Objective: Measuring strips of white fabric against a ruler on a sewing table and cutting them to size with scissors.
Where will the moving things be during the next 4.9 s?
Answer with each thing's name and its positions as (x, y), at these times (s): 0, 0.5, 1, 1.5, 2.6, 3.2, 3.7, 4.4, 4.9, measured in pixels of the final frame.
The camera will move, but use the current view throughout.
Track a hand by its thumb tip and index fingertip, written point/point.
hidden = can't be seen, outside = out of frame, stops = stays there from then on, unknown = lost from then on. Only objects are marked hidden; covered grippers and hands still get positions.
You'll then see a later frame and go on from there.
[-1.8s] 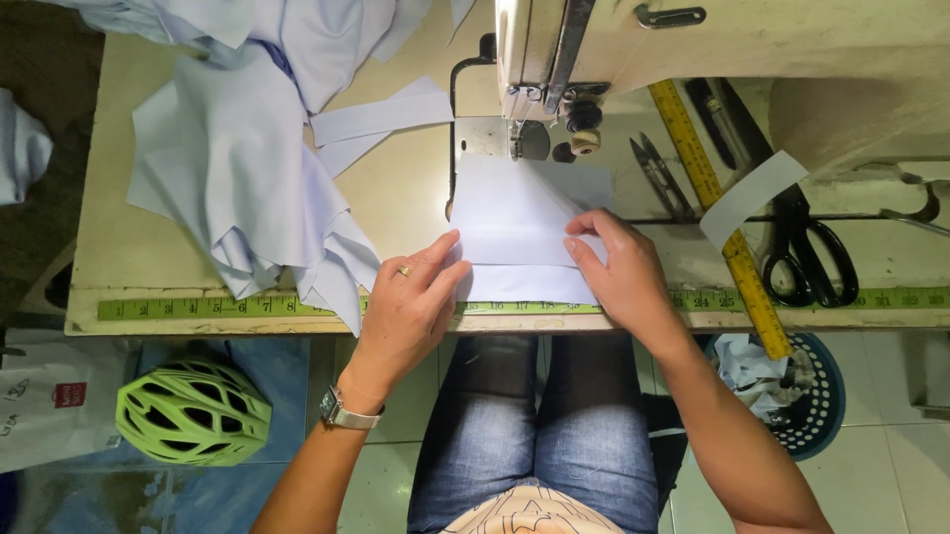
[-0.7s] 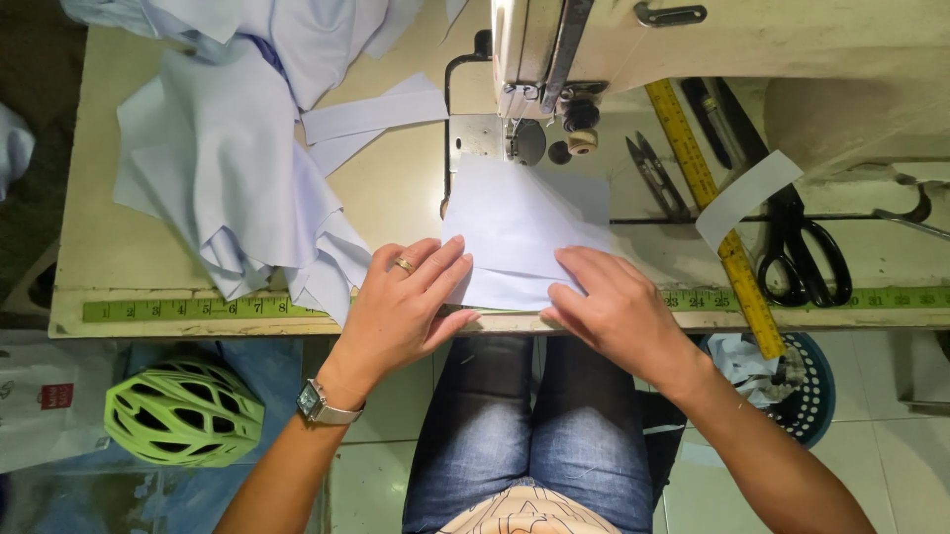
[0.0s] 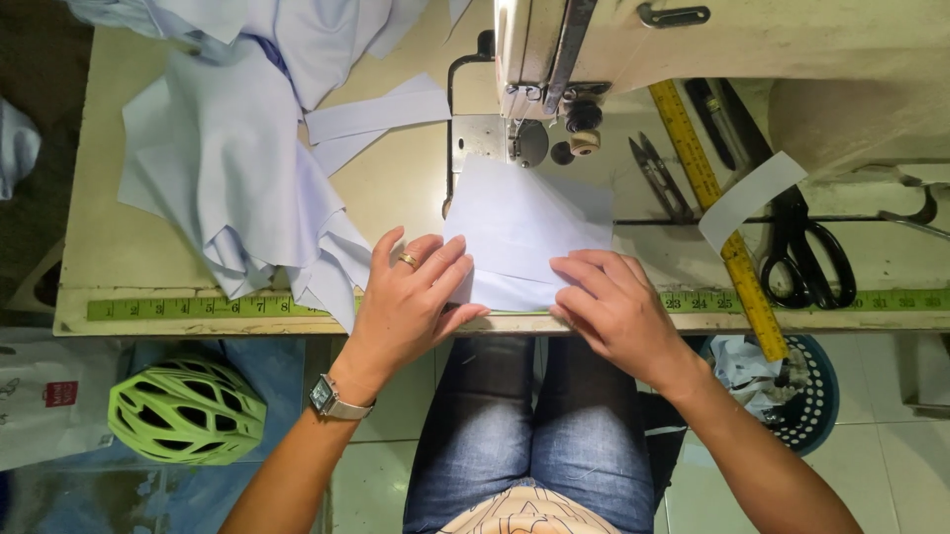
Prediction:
left hand: (486, 305)/(470, 263) (471, 255)/(468, 258) (472, 245)/(466, 247) (477, 286)/(477, 266) (542, 341)/(553, 305) (547, 351)/(555, 310) (479, 295)/(488, 256) (476, 295)/(497, 267) (472, 294)/(497, 270)
right hand: (549, 311)/(561, 302) (536, 299)/(560, 270) (549, 267)/(567, 270) (536, 262)/(543, 245) (522, 252)/(532, 241) (520, 247)/(529, 235) (618, 245)/(603, 233) (571, 272)/(573, 250) (569, 263)/(581, 244)

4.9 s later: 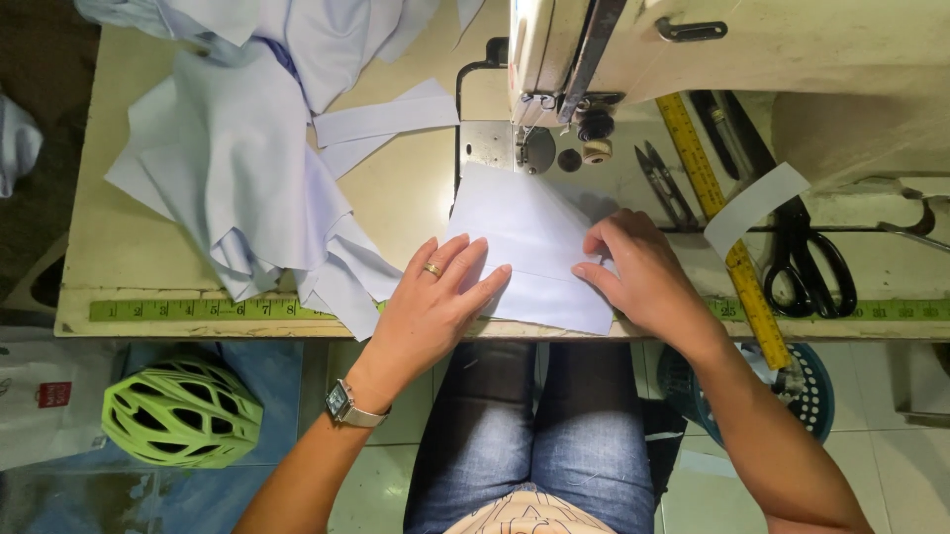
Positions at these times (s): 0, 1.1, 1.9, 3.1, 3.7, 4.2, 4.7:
white fabric cuff piece: (531, 248) (532, 244) (534, 229) (536, 229) (537, 263) (528, 262) (529, 260)
left hand: (482, 298)/(507, 274) (489, 298)/(506, 272) (509, 298)/(500, 260) (497, 233)/(494, 229) (533, 246)/(529, 221) (528, 235)/(525, 214) (524, 234)/(517, 216)
right hand: (579, 269)/(590, 250) (565, 274)/(560, 272) (576, 275)/(577, 275) (568, 278)/(558, 269) (558, 215)/(550, 189) (530, 236)/(520, 203) (543, 235)/(524, 204)

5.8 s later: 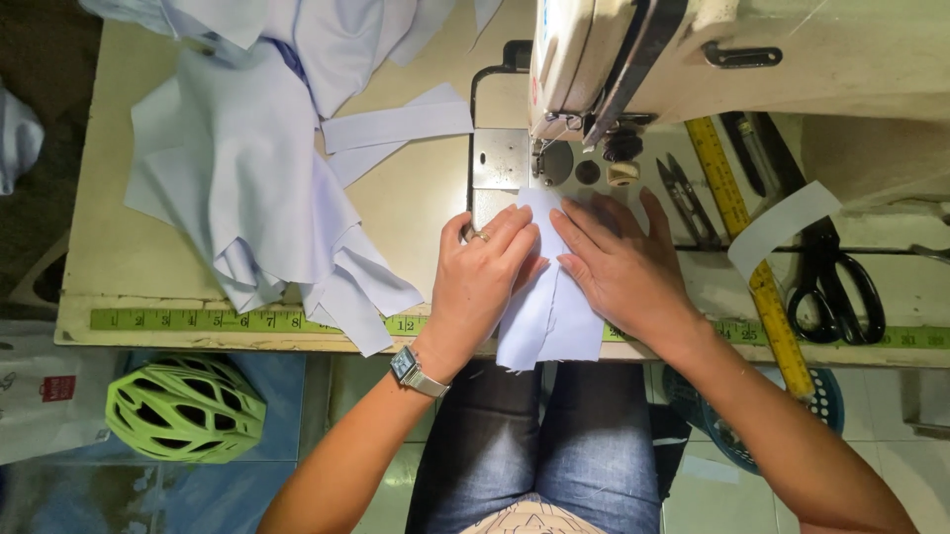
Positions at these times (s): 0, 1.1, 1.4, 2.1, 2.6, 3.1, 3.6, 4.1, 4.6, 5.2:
white fabric cuff piece: (549, 279) (568, 241) (571, 242) (576, 243) (576, 235) (568, 216) (567, 244) (581, 243) stops
left hand: (544, 252)/(536, 231) (559, 214)/(547, 187) (563, 217)/(549, 189) (567, 219)/(554, 187) (563, 209)/(552, 178) (601, 306)/(581, 258) (509, 270)/(521, 264) (546, 289)/(544, 302) stops
right hand: (561, 256)/(554, 211) (577, 204)/(561, 171) (580, 205)/(563, 174) (588, 201)/(567, 172) (588, 199)/(573, 168) (580, 266)/(553, 233) (578, 296)/(549, 266) (584, 299)/(552, 268) (586, 323)/(575, 290) (584, 315)/(570, 298)

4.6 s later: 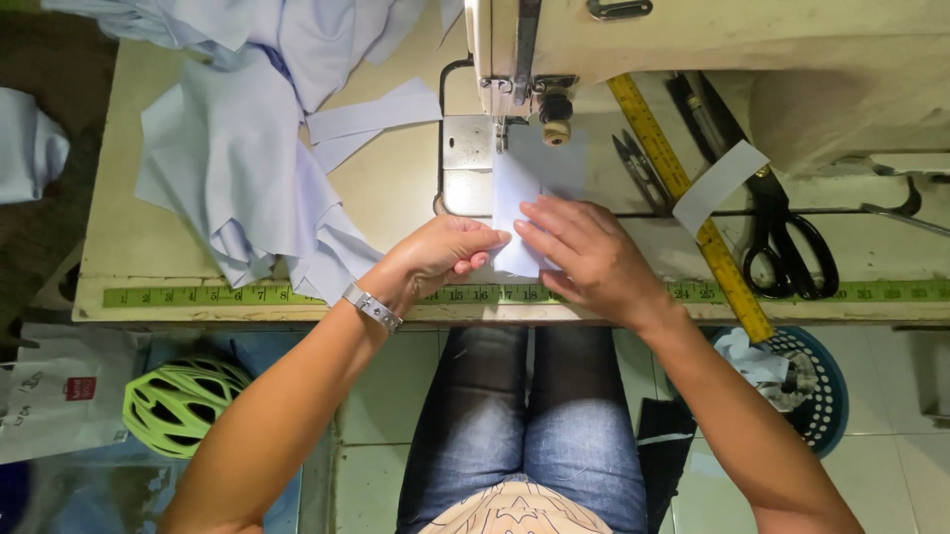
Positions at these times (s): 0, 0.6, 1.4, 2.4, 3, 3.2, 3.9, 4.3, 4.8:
white fabric cuff piece: (534, 193) (531, 189) (530, 191) (526, 190) (522, 187) (523, 192) (523, 190) (514, 176) (507, 185)
left hand: (504, 236)/(500, 252) (506, 232)/(502, 246) (505, 239)/(504, 252) (512, 237)/(505, 255) (510, 234)/(500, 255) (487, 231)/(485, 263) (498, 190)/(493, 170) (509, 238)/(501, 195) (509, 237)/(492, 181)
right hand: (534, 261)/(519, 227) (526, 247)/(515, 235) (560, 243)/(549, 224) (535, 239)/(528, 221) (515, 228)/(503, 222) (518, 238)/(506, 226) (529, 251)/(508, 222) (496, 201)/(481, 170) (514, 213)/(504, 183)

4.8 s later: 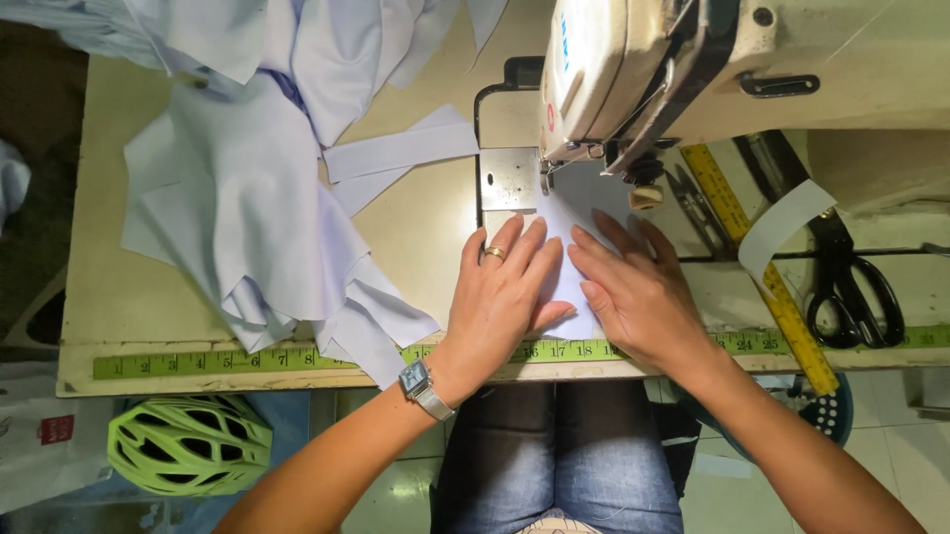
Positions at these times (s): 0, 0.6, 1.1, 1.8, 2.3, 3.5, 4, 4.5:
white fabric cuff piece: (573, 249) (577, 246) (577, 224) (578, 213) (568, 196) (566, 184) (568, 182) (558, 178)
left hand: (575, 306)/(556, 245) (575, 304)/(563, 244) (578, 274)/(560, 217) (576, 264)/(531, 220) (567, 237)/(520, 194) (545, 258)/(546, 229) (540, 257)/(550, 227) (530, 244)/(544, 219)
right hand: (584, 283)/(567, 245) (590, 276)/(571, 243) (586, 247)/(568, 215) (584, 234)/(569, 195) (579, 205)/(562, 181) (582, 252)/(560, 209) (579, 266)/(558, 216) (578, 248)/(554, 207)

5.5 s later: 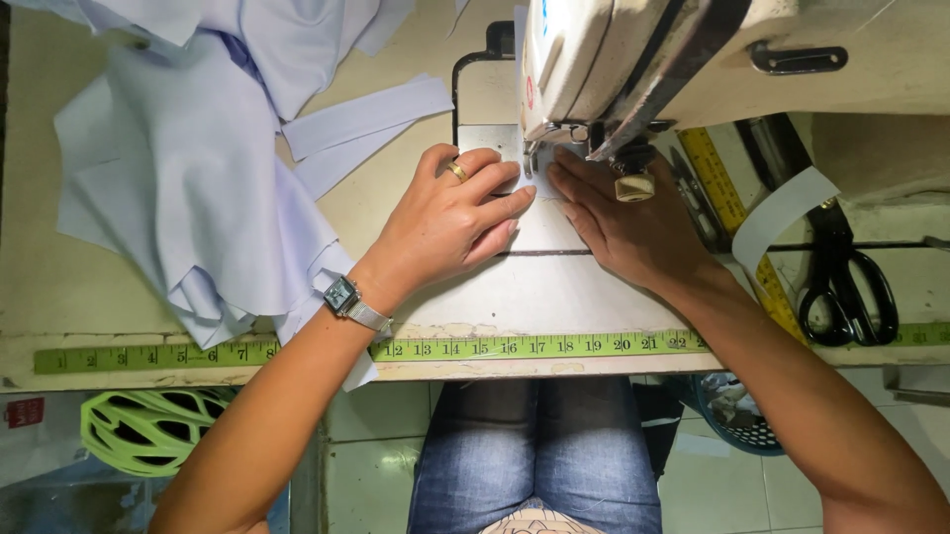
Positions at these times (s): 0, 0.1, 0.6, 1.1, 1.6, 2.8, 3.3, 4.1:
white fabric cuff piece: (543, 154) (540, 153) (538, 146) hidden hidden (226, 304) (229, 318) (270, 243)
small metal thread snips: (698, 199) (698, 199) (698, 199) (698, 199) (698, 199) (380, 322) (368, 337) (656, 269)
left hand: (513, 219)/(528, 198) (513, 217)/(525, 195) (484, 176)/(502, 171) (508, 80)/(509, 58) (502, 41)/(491, 31) (241, 326)/(202, 288) (238, 341)/(216, 302) (485, 451)/(482, 452)
right hand: (568, 204)/(542, 168) (566, 205)/(541, 167) (627, 172)/(557, 169) (553, 219)/(544, 185) (654, 322)/(652, 287) (384, 333)/(374, 315) (370, 336)/(354, 326) (512, 282)/(506, 259)

